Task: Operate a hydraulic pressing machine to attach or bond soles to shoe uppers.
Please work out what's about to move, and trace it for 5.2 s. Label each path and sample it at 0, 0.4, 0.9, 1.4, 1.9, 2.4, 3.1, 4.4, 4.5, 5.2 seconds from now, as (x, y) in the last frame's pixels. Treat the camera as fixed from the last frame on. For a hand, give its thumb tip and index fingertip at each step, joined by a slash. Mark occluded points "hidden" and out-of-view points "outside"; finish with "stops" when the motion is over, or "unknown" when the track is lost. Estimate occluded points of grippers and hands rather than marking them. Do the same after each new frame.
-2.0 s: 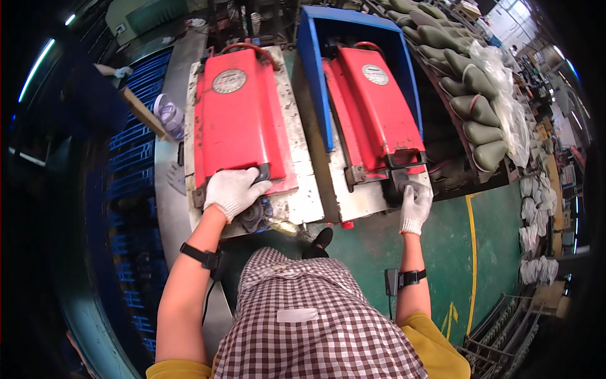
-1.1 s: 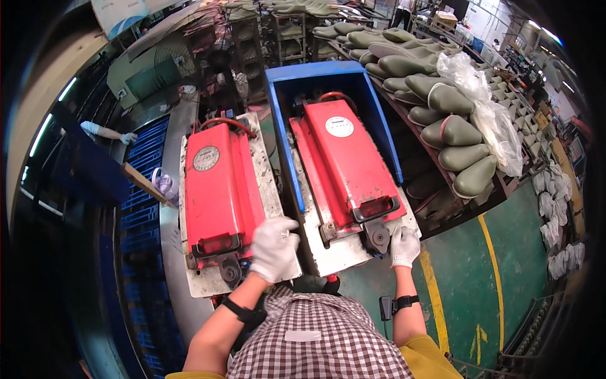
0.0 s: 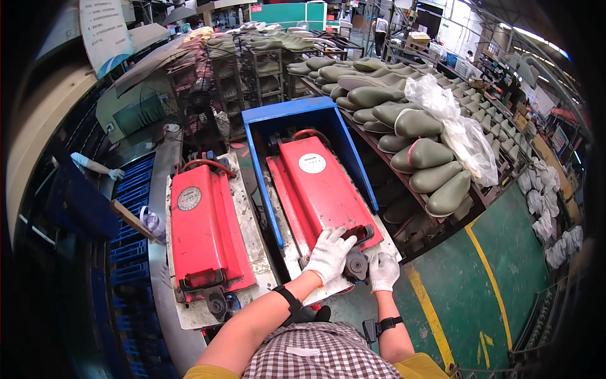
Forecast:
red press lid with white round label: (322, 194) (322, 194) (322, 194) (322, 194) (322, 194) (322, 194) (323, 194) (353, 105) (347, 104) (324, 128)
black shoe on green last: hidden hidden hidden hidden hidden hidden hidden (328, 208) (326, 211) (182, 306)
left hand: (342, 252)/(353, 237) (342, 252)/(353, 237) (343, 252)/(353, 237) (343, 252)/(353, 237) (344, 252)/(354, 237) (344, 252)/(353, 237) (344, 251)/(353, 237) (304, 144)/(304, 115) (293, 150)/(293, 117) (195, 325)/(196, 314)
right hand: (375, 255)/(378, 261) (375, 255)/(378, 260) (376, 255)/(379, 260) (377, 255)/(380, 260) (376, 255)/(379, 259) (376, 255)/(378, 259) (375, 255)/(379, 260) (332, 209)/(334, 198) (335, 204)/(335, 199) (237, 309)/(229, 292)

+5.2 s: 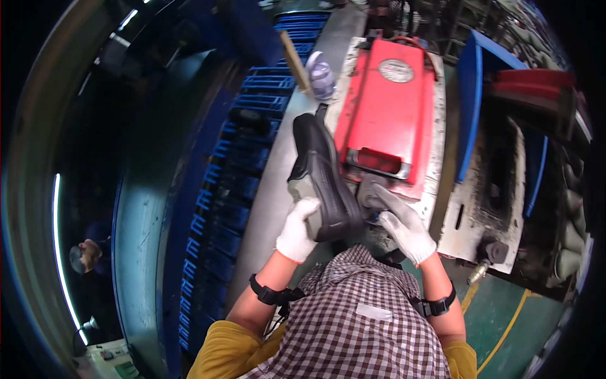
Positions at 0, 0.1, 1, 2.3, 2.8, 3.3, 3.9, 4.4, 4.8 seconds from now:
red press lid with white round label: (530, 93) (530, 93) (530, 93) (530, 93) (530, 93) (530, 93) (530, 93) (530, 93) (543, 93)
black shoe on green last: (322, 178) (287, 182) (242, 152) (243, 151) (243, 151) (243, 151) hidden hidden hidden
black shoe on green last: hidden hidden hidden hidden (203, 269) (200, 267) (371, 156) (518, 148) (523, 146)
left hand: (311, 204)/(316, 191) (284, 199)/(286, 191) (247, 156)/(242, 158) (232, 228)/(237, 227) (191, 262)/(200, 261) (205, 271)/(207, 268) (348, 228)/(347, 185) (512, 90)/(486, 38) unknown
right hand: (381, 216)/(377, 189) (389, 216)/(389, 195) (393, 230)/(401, 209) (394, 215)/(401, 213) (404, 221)/(407, 219) (398, 222)/(404, 221) (371, 248)/(390, 179) (480, 170)/(495, 151) (475, 177)/(493, 159)

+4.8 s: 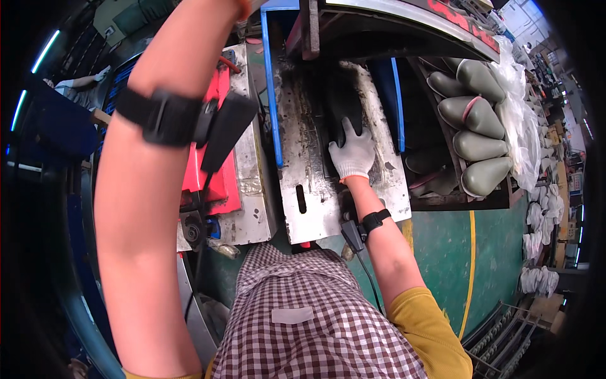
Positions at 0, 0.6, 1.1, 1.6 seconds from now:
red press lid with white round label: (398, 27) (403, 67) (335, 111) (337, 106)
black shoe on green last: (345, 109) (334, 143) hidden hidden
brass press lever handle: (347, 251) (347, 251) (352, 244) (394, 211)
left hand: outside (378, 33)/outside (336, 190)/(350, 181) (343, 184)/(359, 171)
right hand: (335, 144)/(349, 119) (386, 206)/(393, 201) (349, 238)/(341, 231) (397, 207)/(387, 210)

